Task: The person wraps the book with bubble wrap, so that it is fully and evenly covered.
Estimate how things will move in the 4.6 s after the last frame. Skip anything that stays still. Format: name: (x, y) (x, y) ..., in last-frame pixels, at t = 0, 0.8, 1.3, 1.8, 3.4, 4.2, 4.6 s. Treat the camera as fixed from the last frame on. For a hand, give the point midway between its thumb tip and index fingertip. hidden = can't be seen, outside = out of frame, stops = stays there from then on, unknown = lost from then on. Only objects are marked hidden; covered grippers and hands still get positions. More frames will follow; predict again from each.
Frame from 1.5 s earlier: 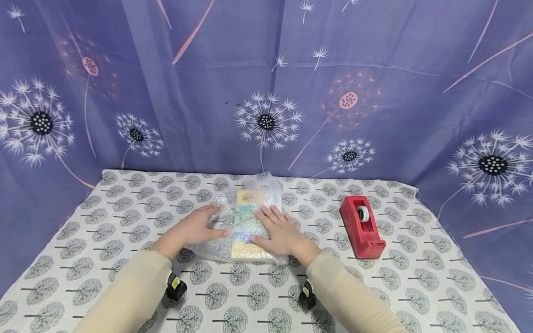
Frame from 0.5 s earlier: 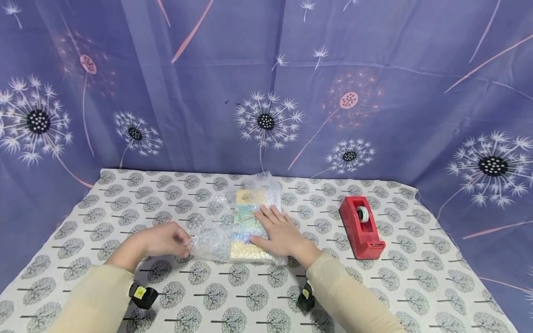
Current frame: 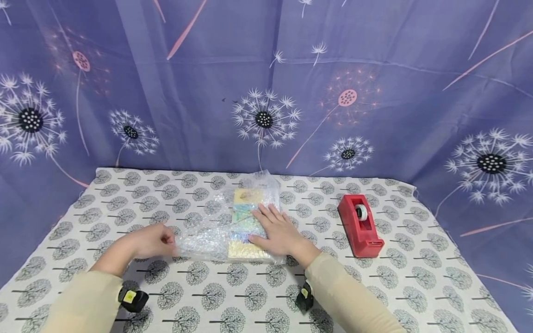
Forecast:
clear bubble wrap sheet: (234, 223) (233, 223) (234, 223) (233, 224) (247, 220) (251, 220) (253, 221)
left hand: (176, 254) (177, 245) (184, 237) (176, 215) (213, 190) (222, 189) (230, 187)

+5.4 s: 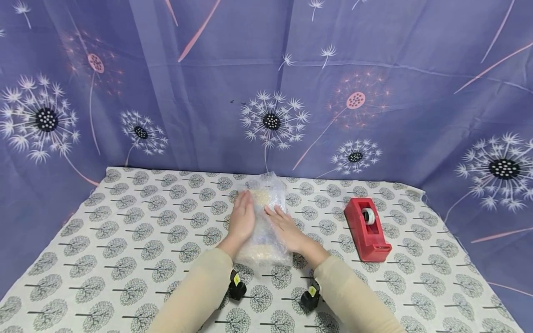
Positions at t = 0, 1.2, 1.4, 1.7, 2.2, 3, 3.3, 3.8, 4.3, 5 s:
left hand: (251, 193) (260, 203) (262, 202) (262, 201) (257, 197) (252, 195) (254, 193) (255, 191) (265, 212) (267, 223)

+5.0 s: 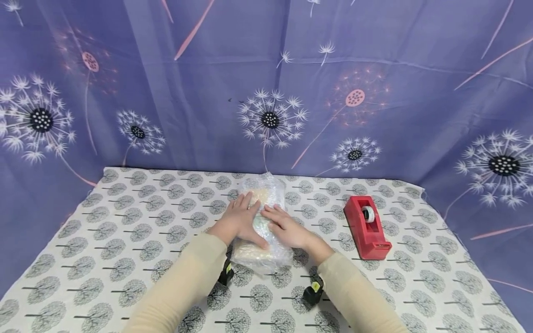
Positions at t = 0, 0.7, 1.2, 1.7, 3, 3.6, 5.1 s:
right hand: (268, 218) (268, 218) (269, 219) (278, 221) (302, 225) (321, 224) (379, 224)

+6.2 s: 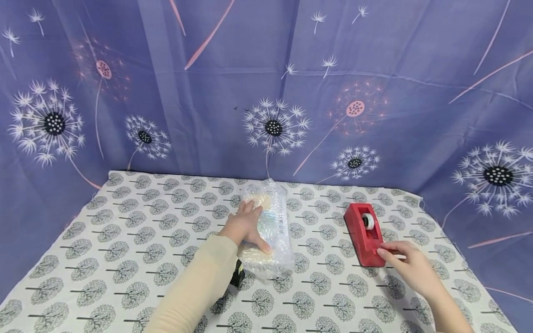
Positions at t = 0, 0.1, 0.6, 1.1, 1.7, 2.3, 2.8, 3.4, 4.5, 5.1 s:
right hand: (382, 248) (381, 249) (380, 248) (372, 240) (370, 238) (376, 234) (376, 232) (377, 236) (383, 248) (373, 253)

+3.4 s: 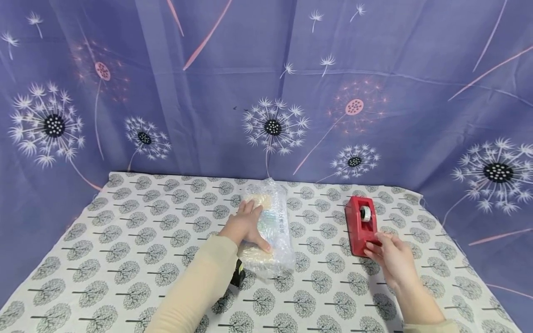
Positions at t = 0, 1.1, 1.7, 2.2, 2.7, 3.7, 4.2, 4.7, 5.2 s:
right hand: (377, 234) (384, 246) (374, 251) (379, 254) (380, 253) (384, 255) (385, 255) (384, 262) (389, 264)

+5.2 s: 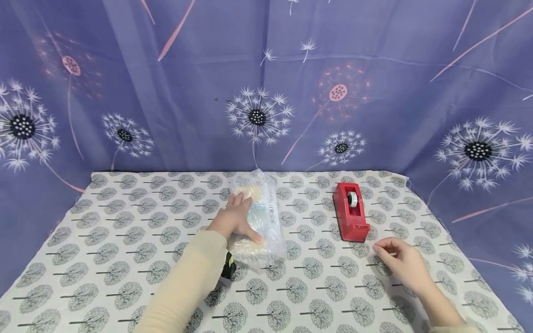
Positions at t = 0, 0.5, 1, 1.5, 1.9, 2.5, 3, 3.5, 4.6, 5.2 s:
piece of clear tape: (371, 246) (365, 243) (355, 236) (351, 236) (345, 237) (330, 234) (313, 228) (292, 218) (268, 210) (263, 209)
right hand: (377, 246) (370, 241) (360, 235) (357, 234) (348, 236) (332, 230) (315, 224) (296, 215) (271, 207) (265, 205)

